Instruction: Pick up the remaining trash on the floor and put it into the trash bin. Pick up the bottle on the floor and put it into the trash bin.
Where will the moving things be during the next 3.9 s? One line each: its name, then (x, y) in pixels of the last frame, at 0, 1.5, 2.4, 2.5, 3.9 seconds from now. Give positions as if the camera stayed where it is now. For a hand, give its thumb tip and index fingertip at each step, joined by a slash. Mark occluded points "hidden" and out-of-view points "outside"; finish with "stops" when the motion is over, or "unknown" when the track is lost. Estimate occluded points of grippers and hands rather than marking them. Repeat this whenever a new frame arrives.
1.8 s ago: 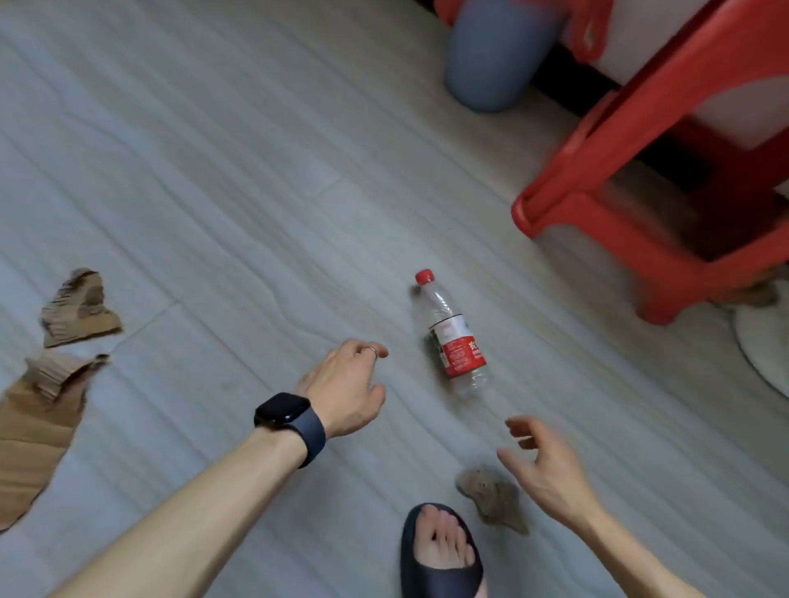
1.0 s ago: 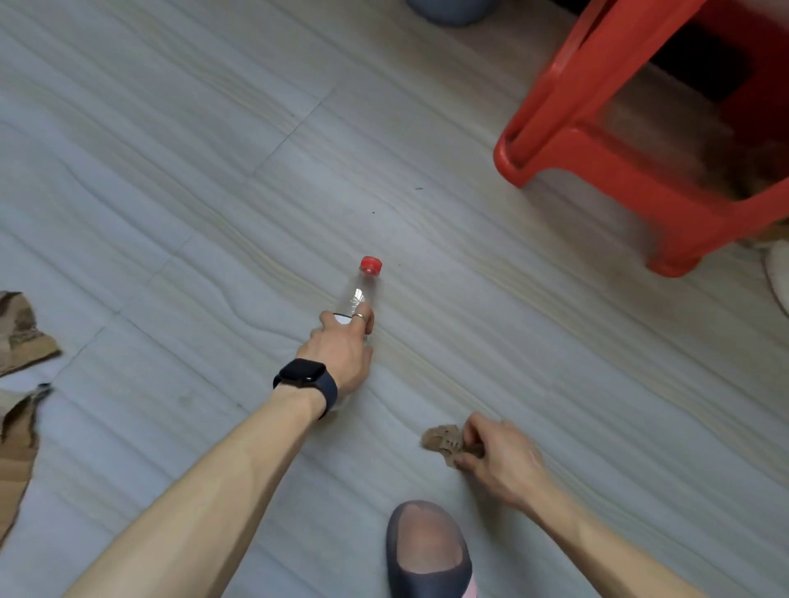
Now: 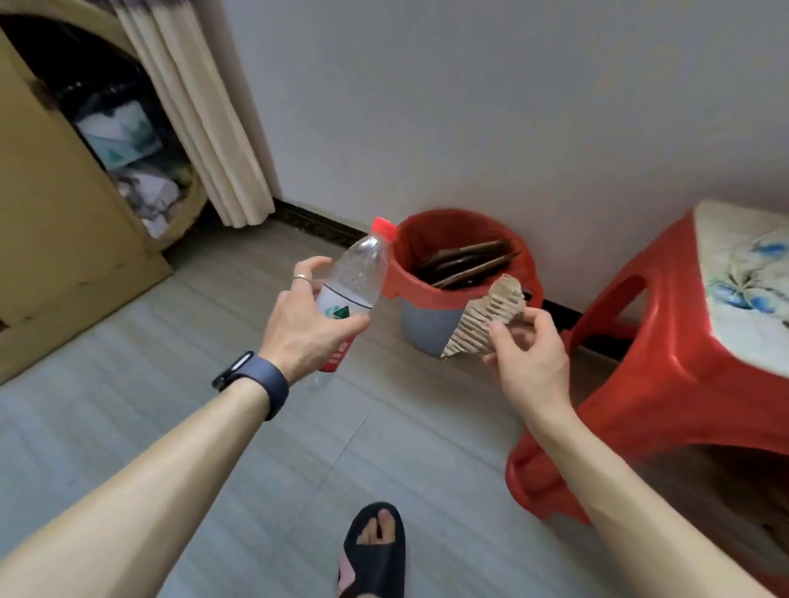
small plastic bottle with red cap: (348, 298) (430, 245) stops
long torn cardboard piece: hidden hidden outside outside (379, 271)
folded brown cardboard scrap: outside outside outside outside (499, 248)
left hand: (370, 315)/(336, 259) (356, 364)/(360, 335) outside outside (365, 215)/(355, 177)
right hand: (493, 323)/(500, 317) (438, 358)/(431, 340) outside outside (485, 189)/(475, 214)

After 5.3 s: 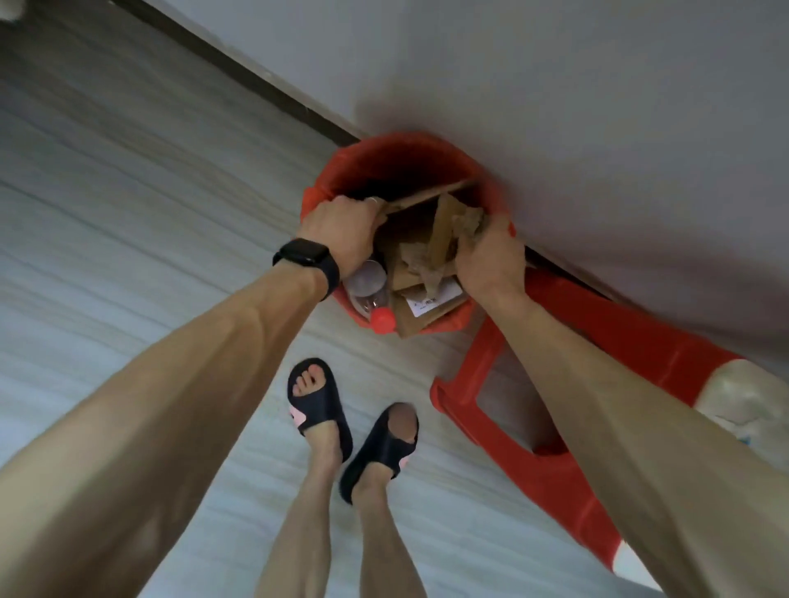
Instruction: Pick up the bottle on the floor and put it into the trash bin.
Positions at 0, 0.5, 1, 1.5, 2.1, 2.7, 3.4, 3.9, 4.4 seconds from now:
long torn cardboard piece: (413, 200) (418, 216) (404, 214) stops
folded brown cardboard scrap: (454, 224) (439, 237) hidden hidden hidden hidden hidden hidden hidden
left hand: (371, 229)/(382, 214) (394, 263)/(388, 215) (404, 325)/(407, 245) (373, 322)/(388, 246) unknown
right hand: (470, 239)/(487, 230) (435, 231)/(449, 228) (428, 291)/(438, 240) (438, 295)/(438, 247) unknown

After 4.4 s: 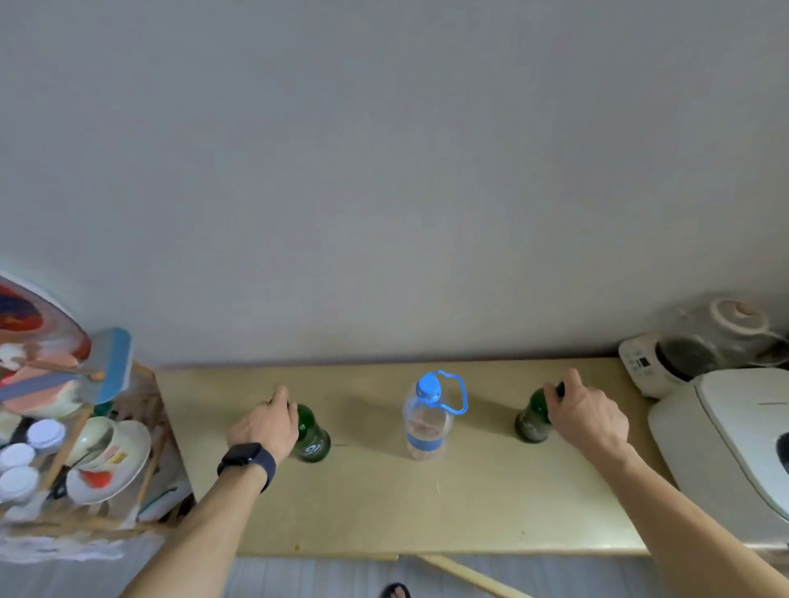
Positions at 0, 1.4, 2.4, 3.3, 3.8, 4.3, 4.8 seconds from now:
green glass beer bottle: (307, 434) outside outside outside outside stops
green glass beer bottle: (539, 414) outside outside outside outside outside outside
left hand: (292, 399)/(283, 396) outside outside outside outside outside outside

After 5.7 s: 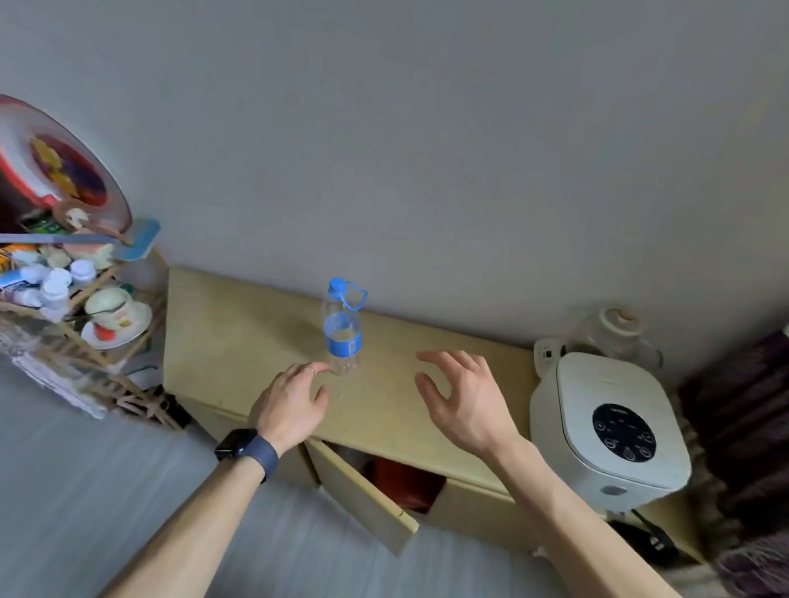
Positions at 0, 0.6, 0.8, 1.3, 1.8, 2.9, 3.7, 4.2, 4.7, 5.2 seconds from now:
large plastic bottle with blue label: (343, 329) (343, 329) (349, 338) (376, 356) (475, 586) outside outside outside outside outside
left hand: (323, 386)/(328, 366) (292, 351)/(296, 337) (291, 370)/(295, 353) (311, 372)/(308, 339) (431, 580)/(486, 543) outside outside outside outside outside
right hand: (421, 375)/(420, 358) (315, 274)/(334, 251) (320, 282)/(334, 267) (370, 308)/(378, 310) outside outside outside outside outside outside

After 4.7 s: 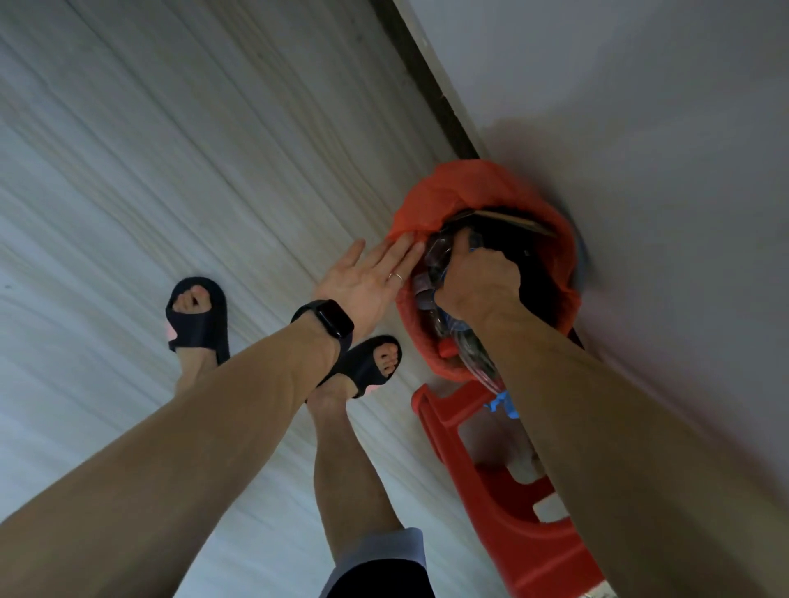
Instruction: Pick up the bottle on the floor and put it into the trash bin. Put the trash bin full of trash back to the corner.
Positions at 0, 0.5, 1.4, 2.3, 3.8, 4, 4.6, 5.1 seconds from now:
large plastic bottle with blue label: (462, 321) (449, 322) (465, 320) (348, 171) (305, 185) (305, 185) hidden hidden
gray trash bin with red liner: (485, 265) (485, 265) (481, 261) (389, 133) (412, 59) (412, 59) (412, 59) hidden
left hand: (375, 294)/(416, 238) (376, 281)/(414, 235) (416, 275)/(393, 257) (285, 160)/(268, 158) outside outside outside outside
right hand: (432, 290)/(472, 224) (416, 281)/(462, 219) (443, 365)/(506, 310) (356, 226)/(394, 129) outside/(50, 579) outside outside outside

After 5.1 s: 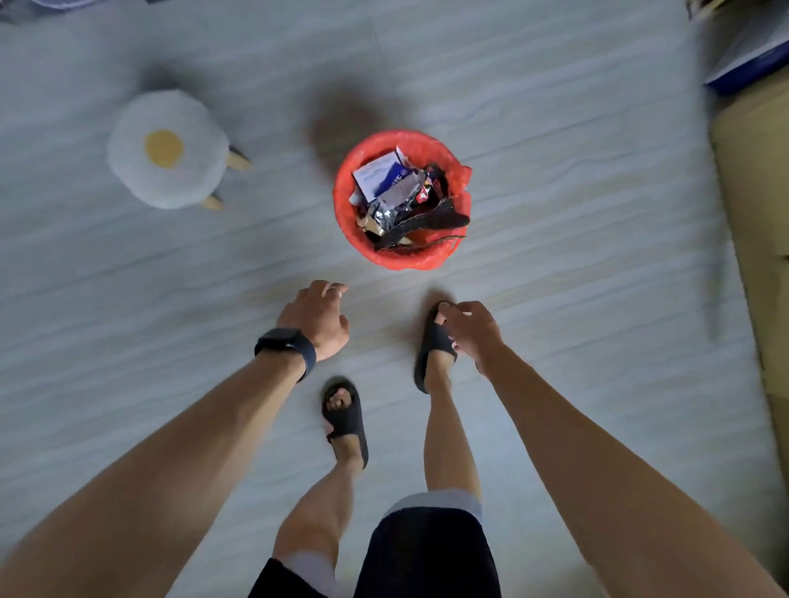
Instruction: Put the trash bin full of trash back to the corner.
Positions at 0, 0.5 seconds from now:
left hand: (341, 313)/(340, 281) (378, 279)/(363, 238)
right hand: (438, 304)/(446, 315) (423, 248)/(428, 250)

